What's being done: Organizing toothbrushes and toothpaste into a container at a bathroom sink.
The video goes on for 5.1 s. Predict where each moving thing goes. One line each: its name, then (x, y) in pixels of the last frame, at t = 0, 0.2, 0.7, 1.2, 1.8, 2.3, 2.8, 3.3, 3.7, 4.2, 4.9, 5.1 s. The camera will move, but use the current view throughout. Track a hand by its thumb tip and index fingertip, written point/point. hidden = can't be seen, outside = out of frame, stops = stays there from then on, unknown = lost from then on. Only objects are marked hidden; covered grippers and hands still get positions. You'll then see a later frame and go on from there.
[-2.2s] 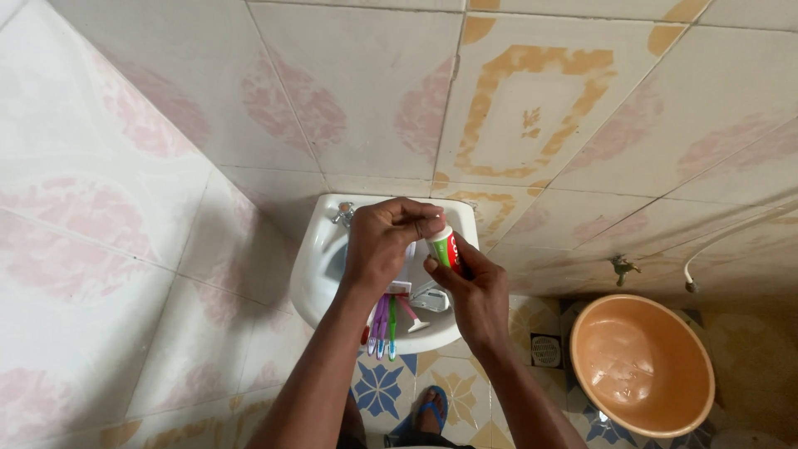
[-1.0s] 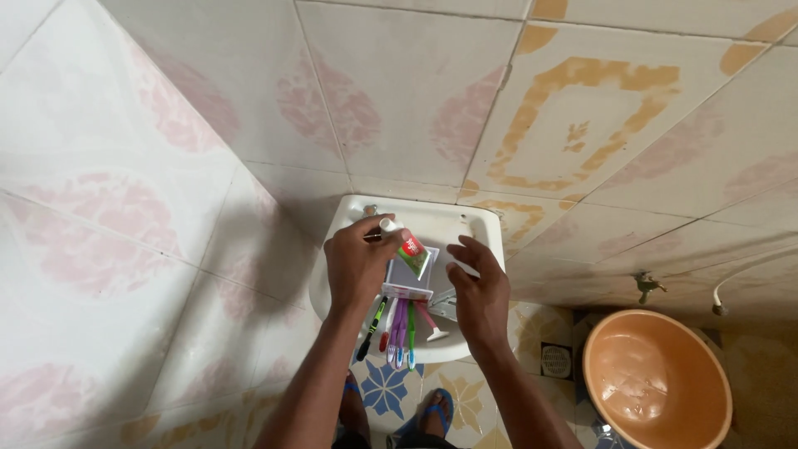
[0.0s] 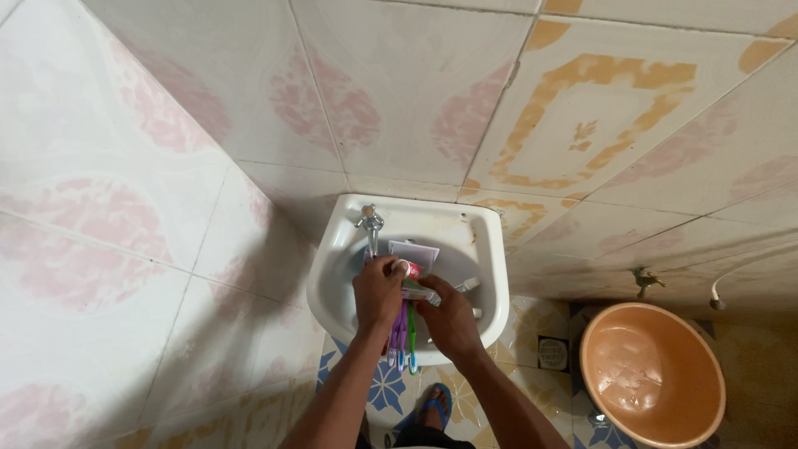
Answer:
slim red and green Colgate toothpaste tube: (464, 287) (464, 287) (464, 287) (464, 287) (464, 287) (446, 290) (460, 284) (473, 267) (471, 268) (523, 287) (567, 335) (574, 339)
left hand: (403, 265)/(397, 258) (403, 266)/(398, 258) (391, 268)/(391, 258) (397, 261)/(396, 251) (394, 256)/(396, 247) (388, 260)/(387, 246) (397, 263)/(400, 258) (465, 276)/(460, 254) (447, 248)/(446, 243) (466, 236)/(476, 226) (486, 253)/(503, 248) (487, 254)/(504, 237)
right hand: (416, 303)/(418, 280) (416, 303)/(418, 277) (464, 298)/(457, 291) (474, 296)/(471, 291) (479, 294)/(475, 290) (463, 296)/(462, 281) (457, 289)/(453, 291) (449, 298)/(464, 270) (466, 290)/(457, 270) (475, 268)/(461, 274) (490, 273)/(466, 281) (488, 272)/(470, 288)

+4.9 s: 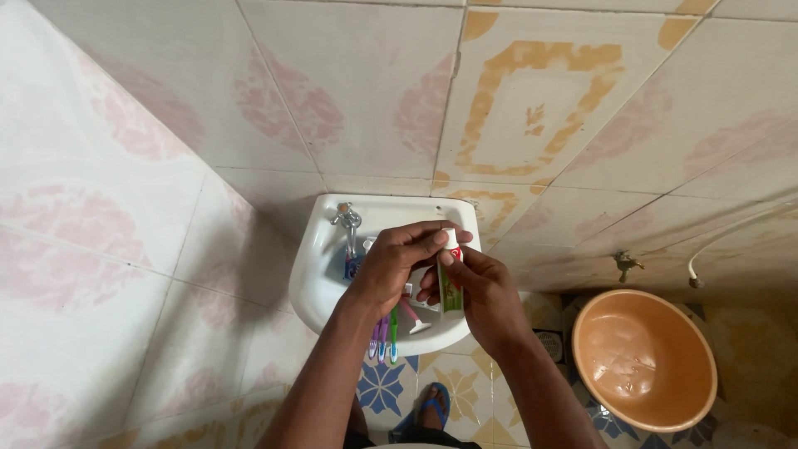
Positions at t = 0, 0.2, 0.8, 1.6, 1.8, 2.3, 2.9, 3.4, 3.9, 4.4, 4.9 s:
slim red and green Colgate toothpaste tube: (450, 266) (452, 265) (443, 258) (443, 263) (438, 263) (438, 266) (456, 253) (444, 249) (434, 240) (440, 244) (440, 246)
left hand: (441, 233)/(459, 230) (441, 233)/(459, 218) (440, 231)/(444, 210) (438, 231)/(440, 216) (442, 236)/(443, 218) (409, 215)/(418, 206) (456, 251)/(468, 246) (456, 258)/(455, 237) (443, 240)/(444, 227) (450, 251)/(448, 233) (450, 256)/(447, 236)
right hand: (448, 253)/(429, 263) (445, 251)/(432, 268) (432, 252)/(427, 267) (436, 254)/(425, 271) (430, 259)/(421, 272) (429, 259)/(420, 274) (441, 277)/(437, 258) (431, 258)/(430, 237) (424, 261)/(443, 236) (426, 260)/(442, 236) (426, 261)/(436, 241)

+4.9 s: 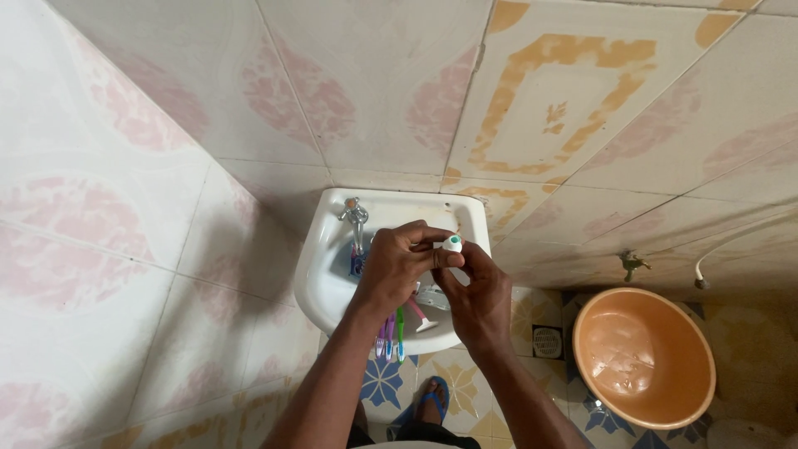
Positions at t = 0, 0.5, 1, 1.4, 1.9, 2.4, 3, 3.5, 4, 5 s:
left hand: (463, 261)/(458, 239) (458, 251)/(449, 231) (456, 254)/(449, 233) (457, 256)/(450, 235) (457, 256)/(451, 239) (456, 253)/(453, 234) (456, 255)/(450, 246) (455, 254)/(449, 241) (454, 252)/(447, 240) (447, 263)/(447, 242)
right hand: (436, 265)/(446, 244) (433, 266)/(446, 238) (437, 263)/(443, 239) (438, 262)/(442, 244) (442, 264)/(443, 249) (433, 274)/(438, 253) (434, 270)/(440, 243) (429, 274)/(438, 249) (426, 275)/(437, 257) (450, 256)/(456, 231)

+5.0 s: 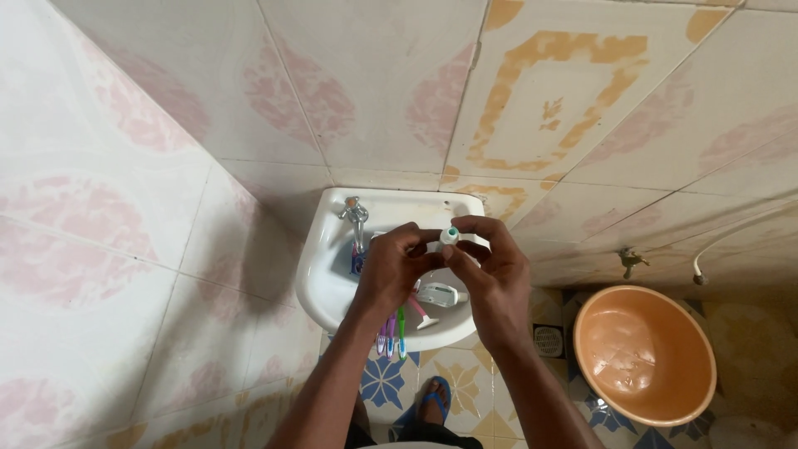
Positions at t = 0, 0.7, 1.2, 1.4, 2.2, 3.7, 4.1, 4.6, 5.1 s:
slim red and green Colgate toothpaste tube: (449, 241) (453, 238) (464, 232) (481, 231) (482, 235) (456, 239) stops
left hand: (444, 259)/(444, 238) (454, 259)/(451, 245) (473, 252)/(464, 235) (489, 254)/(479, 233) (483, 248)/(479, 220) (469, 256)/(462, 244) (470, 258)/(460, 246) (465, 260)/(459, 246) (454, 248)/(450, 227)
right hand: (447, 251)/(453, 226) (454, 245)/(463, 226) (491, 245)/(487, 230) (507, 242)/(506, 227) (491, 245)/(503, 225) (451, 260)/(460, 238) (452, 261)/(458, 245) (442, 273)/(447, 244) (448, 264)/(457, 247)

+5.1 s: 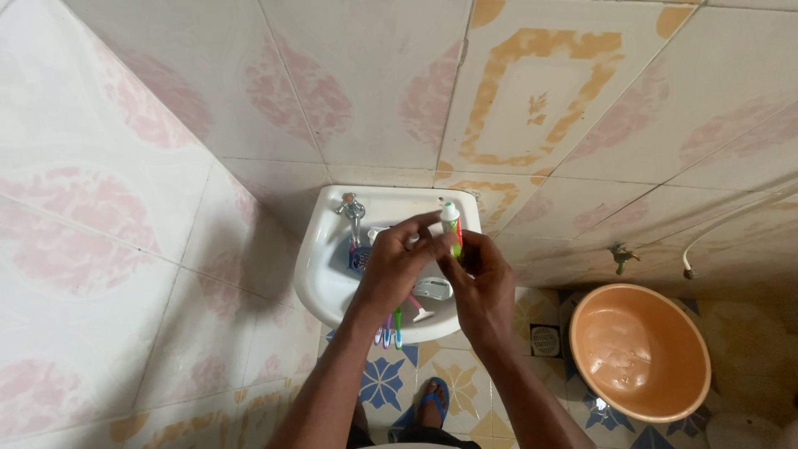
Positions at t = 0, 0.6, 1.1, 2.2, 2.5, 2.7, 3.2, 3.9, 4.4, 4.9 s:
slim red and green Colgate toothpaste tube: (453, 232) (454, 234) (442, 239) (443, 248) (439, 243) (439, 245) (441, 242) (444, 235) stops
left hand: (448, 237)/(445, 219) (412, 208)/(417, 193) (410, 211)/(408, 203) (423, 218)/(423, 208) (415, 217)/(421, 204) (416, 216)/(417, 208) (421, 213)/(420, 206) (418, 207)/(424, 199) (421, 207)/(426, 200) (414, 207)/(417, 197)
right hand: (442, 254)/(451, 239) (439, 252)/(454, 238) (438, 259)/(453, 235) (434, 268)/(449, 238) (434, 267)/(449, 238) (431, 266)/(447, 238) (433, 264)/(450, 237) stops

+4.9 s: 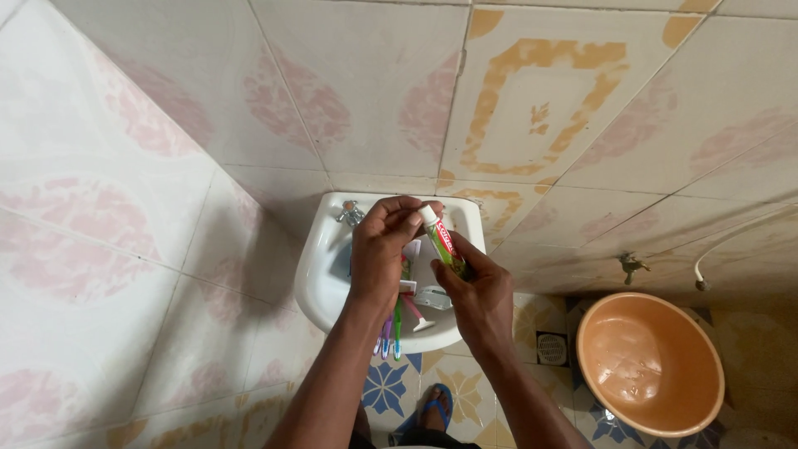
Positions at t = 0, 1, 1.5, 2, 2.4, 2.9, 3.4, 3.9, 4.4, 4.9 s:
large red and green Colgate toothpaste tube: (407, 267) (407, 267) (407, 267) (407, 267) (386, 249) (376, 241) (377, 242) (387, 229) stops
slim red and green Colgate toothpaste tube: (441, 241) (443, 249) (395, 243) (388, 254) (382, 259) (368, 254) (372, 255) (378, 258) stops
left hand: (415, 214)/(419, 204) (421, 219)/(423, 204) (379, 232)/(374, 223) (379, 256)/(373, 244) (376, 257)/(374, 243) (371, 257)/(372, 241) (371, 255)/(368, 241) stops
right hand: (436, 265)/(454, 236) (435, 272)/(446, 243) (427, 279)/(442, 244) (413, 290)/(412, 268) (410, 266)/(406, 250) (385, 252)/(382, 235) (390, 259)/(380, 234) (391, 243)/(406, 229) stops

